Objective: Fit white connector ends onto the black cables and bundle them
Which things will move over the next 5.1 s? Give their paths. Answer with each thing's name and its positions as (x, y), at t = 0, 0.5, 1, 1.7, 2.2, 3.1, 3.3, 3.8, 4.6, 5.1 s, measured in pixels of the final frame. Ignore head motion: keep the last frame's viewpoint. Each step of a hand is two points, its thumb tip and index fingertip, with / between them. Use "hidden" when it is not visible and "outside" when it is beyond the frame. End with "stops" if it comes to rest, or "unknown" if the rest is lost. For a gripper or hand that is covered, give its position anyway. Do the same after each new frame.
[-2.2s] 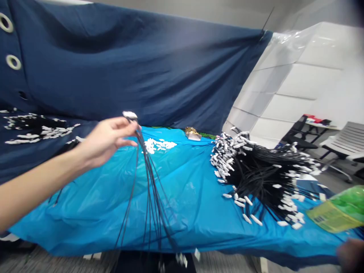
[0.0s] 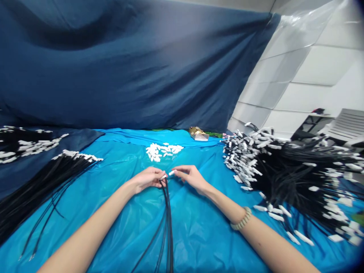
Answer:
left hand: (168, 173)/(168, 180) (170, 174)/(168, 181) (171, 176)/(169, 181) (173, 177)/(171, 178) (174, 179)/(172, 179) (174, 179)/(172, 177) (173, 178)/(171, 178) stops
right hand: (175, 172)/(171, 171) (173, 174)/(168, 172) (174, 172)/(169, 167) (176, 185)/(172, 182) (173, 183)/(173, 183) (174, 185)/(171, 182) (175, 184)/(173, 183) (195, 164)/(185, 169) (179, 171)/(176, 168) (226, 142)/(214, 145)

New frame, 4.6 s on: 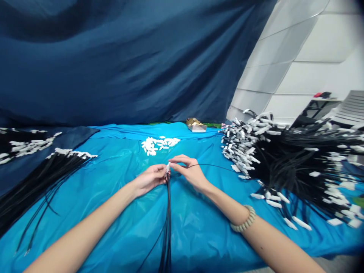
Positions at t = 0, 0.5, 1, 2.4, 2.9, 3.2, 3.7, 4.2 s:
right hand: (172, 165)/(170, 161) (221, 131)/(209, 136) unknown

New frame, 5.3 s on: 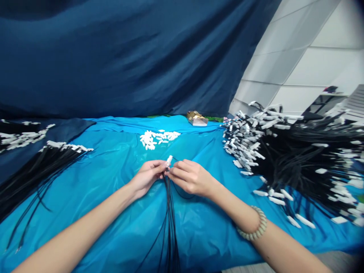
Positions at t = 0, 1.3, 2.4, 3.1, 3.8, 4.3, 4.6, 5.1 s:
black cable bundle with white connector: (171, 212) (172, 209) (172, 208) (172, 207) (171, 203) (170, 203) (169, 203) (171, 205)
small white connector: (169, 159) (167, 157) (164, 154) (164, 155) (169, 159) (168, 158) (163, 155) (162, 154)
left hand: (170, 164)/(171, 167) (168, 162)/(169, 164) (165, 158)/(166, 159) (166, 159)/(166, 160) (171, 164)/(171, 165) (169, 163)/(170, 164) (166, 161)/(167, 162) (164, 160)/(166, 161)
right hand: (173, 177)/(170, 176) (186, 154)/(183, 154) (185, 155)/(188, 162) (182, 156)/(185, 163) (178, 160)/(182, 164) (176, 159)/(178, 162) (177, 165)/(173, 159) (176, 170)/(172, 172)

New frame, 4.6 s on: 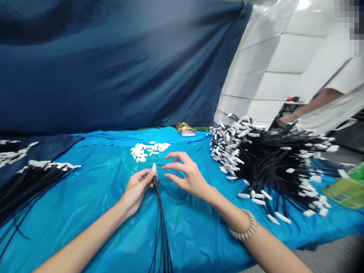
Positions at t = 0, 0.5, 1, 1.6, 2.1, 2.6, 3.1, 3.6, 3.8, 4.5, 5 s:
black cable bundle with white connector: (160, 216) (163, 218) (162, 221) (165, 220) stops
small white connector: (154, 167) (153, 166) (155, 168) (155, 166) (154, 166) (158, 170) (158, 171) (158, 169) (158, 170) (159, 170) (161, 172)
left hand: (156, 173)/(158, 174) (155, 172)/(157, 173) (158, 175)/(159, 174) (157, 173)/(159, 173) (156, 173)/(158, 174) (160, 176)/(161, 179) (159, 176)/(161, 179) (160, 175)/(162, 177) (160, 176)/(162, 178) stops
right hand: (167, 176)/(163, 170) (167, 181)/(163, 184) (163, 188)/(158, 185) (165, 181)/(161, 181) (183, 155)/(177, 154) (180, 161)/(176, 154) (202, 142)/(200, 136) (171, 171)/(170, 173) (171, 170)/(170, 172) (172, 171)/(171, 172) (170, 173)/(172, 175)

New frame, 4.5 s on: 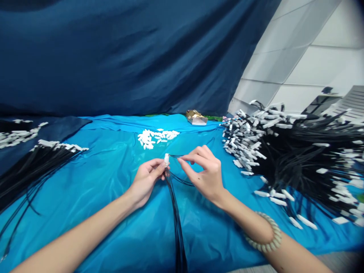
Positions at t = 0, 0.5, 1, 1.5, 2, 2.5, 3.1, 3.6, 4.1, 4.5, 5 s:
right hand: (182, 160)/(181, 162) (180, 162)/(182, 164) (179, 163)/(182, 165) (174, 180)/(168, 178) (172, 179)/(169, 180) (207, 136)/(205, 130) (184, 159)/(182, 164) (183, 160)/(182, 165) (183, 160)/(181, 165) (183, 160)/(179, 162) (183, 160)/(180, 161)

